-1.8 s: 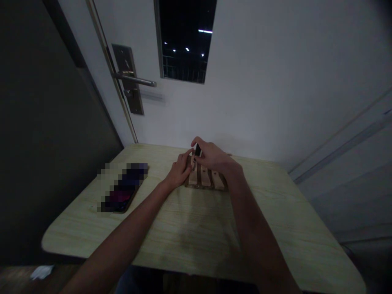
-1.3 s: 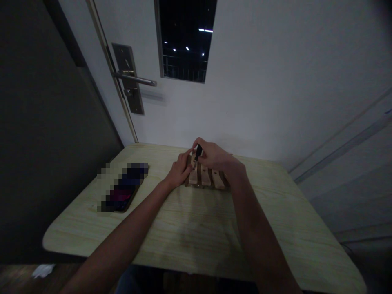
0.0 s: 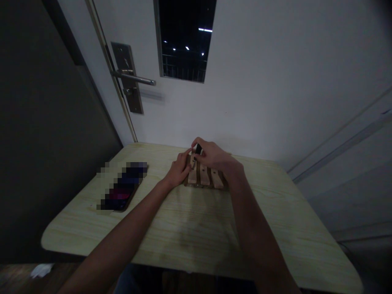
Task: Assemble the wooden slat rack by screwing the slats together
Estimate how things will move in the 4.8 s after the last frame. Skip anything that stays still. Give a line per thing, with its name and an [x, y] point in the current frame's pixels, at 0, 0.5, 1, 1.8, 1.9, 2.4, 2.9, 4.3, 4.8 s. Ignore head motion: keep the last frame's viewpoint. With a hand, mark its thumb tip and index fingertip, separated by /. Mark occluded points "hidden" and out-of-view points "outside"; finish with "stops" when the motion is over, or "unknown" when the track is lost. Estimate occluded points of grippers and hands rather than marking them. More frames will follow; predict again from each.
right hand: [197, 155]/[193, 150] [196, 155]/[190, 151] [194, 153]/[191, 148] [199, 151]/[192, 147] [199, 151]/[192, 147] [199, 151]/[192, 147] [199, 152]/[192, 147] [199, 146]/[190, 141] [196, 145]/[191, 143]

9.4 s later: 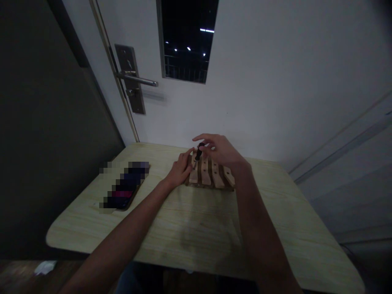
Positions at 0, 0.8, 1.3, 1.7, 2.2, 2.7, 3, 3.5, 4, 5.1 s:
right hand: [201, 148]/[192, 143] [197, 150]/[193, 147] [193, 153]/[191, 152] [197, 152]/[195, 151] [194, 150]/[198, 152] [195, 150]/[200, 151] [197, 149]/[194, 149] [196, 148]/[196, 148] [200, 148]/[191, 148] [199, 150]/[190, 148]

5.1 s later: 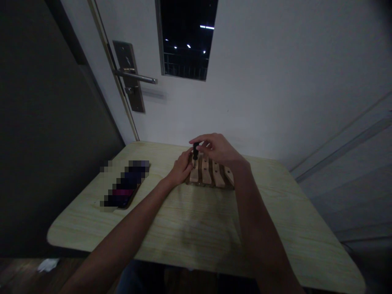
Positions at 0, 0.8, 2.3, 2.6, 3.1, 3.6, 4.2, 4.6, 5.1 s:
right hand: [199, 148]/[190, 146] [193, 147]/[192, 148] [194, 147]/[194, 145] [201, 145]/[191, 144] [200, 146]/[192, 143] [191, 150]/[199, 147] [197, 150]/[191, 147] [189, 151]/[199, 148] [200, 152]/[187, 147]

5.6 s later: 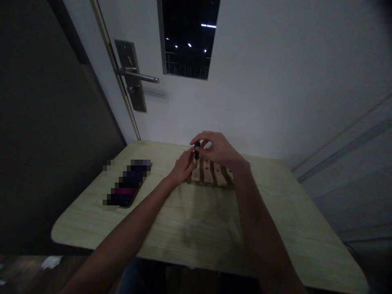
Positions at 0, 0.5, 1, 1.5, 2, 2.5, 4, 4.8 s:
right hand: [199, 149]/[191, 146] [196, 148]/[195, 144] [198, 147]/[196, 144] [206, 146]/[193, 142] [192, 148]/[202, 145] [203, 151]/[191, 145] [198, 148]/[197, 146] [198, 149]/[193, 142]

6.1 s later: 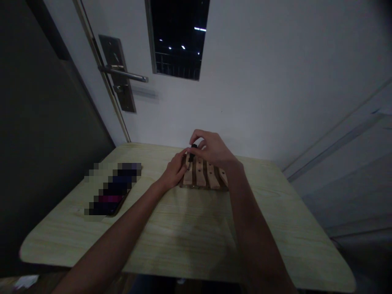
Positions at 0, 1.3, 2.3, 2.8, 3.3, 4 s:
right hand: [188, 150]/[192, 147] [192, 153]/[184, 150] [186, 152]/[195, 152] [199, 151]/[189, 146] [187, 151]/[190, 146] [186, 151]/[194, 150]

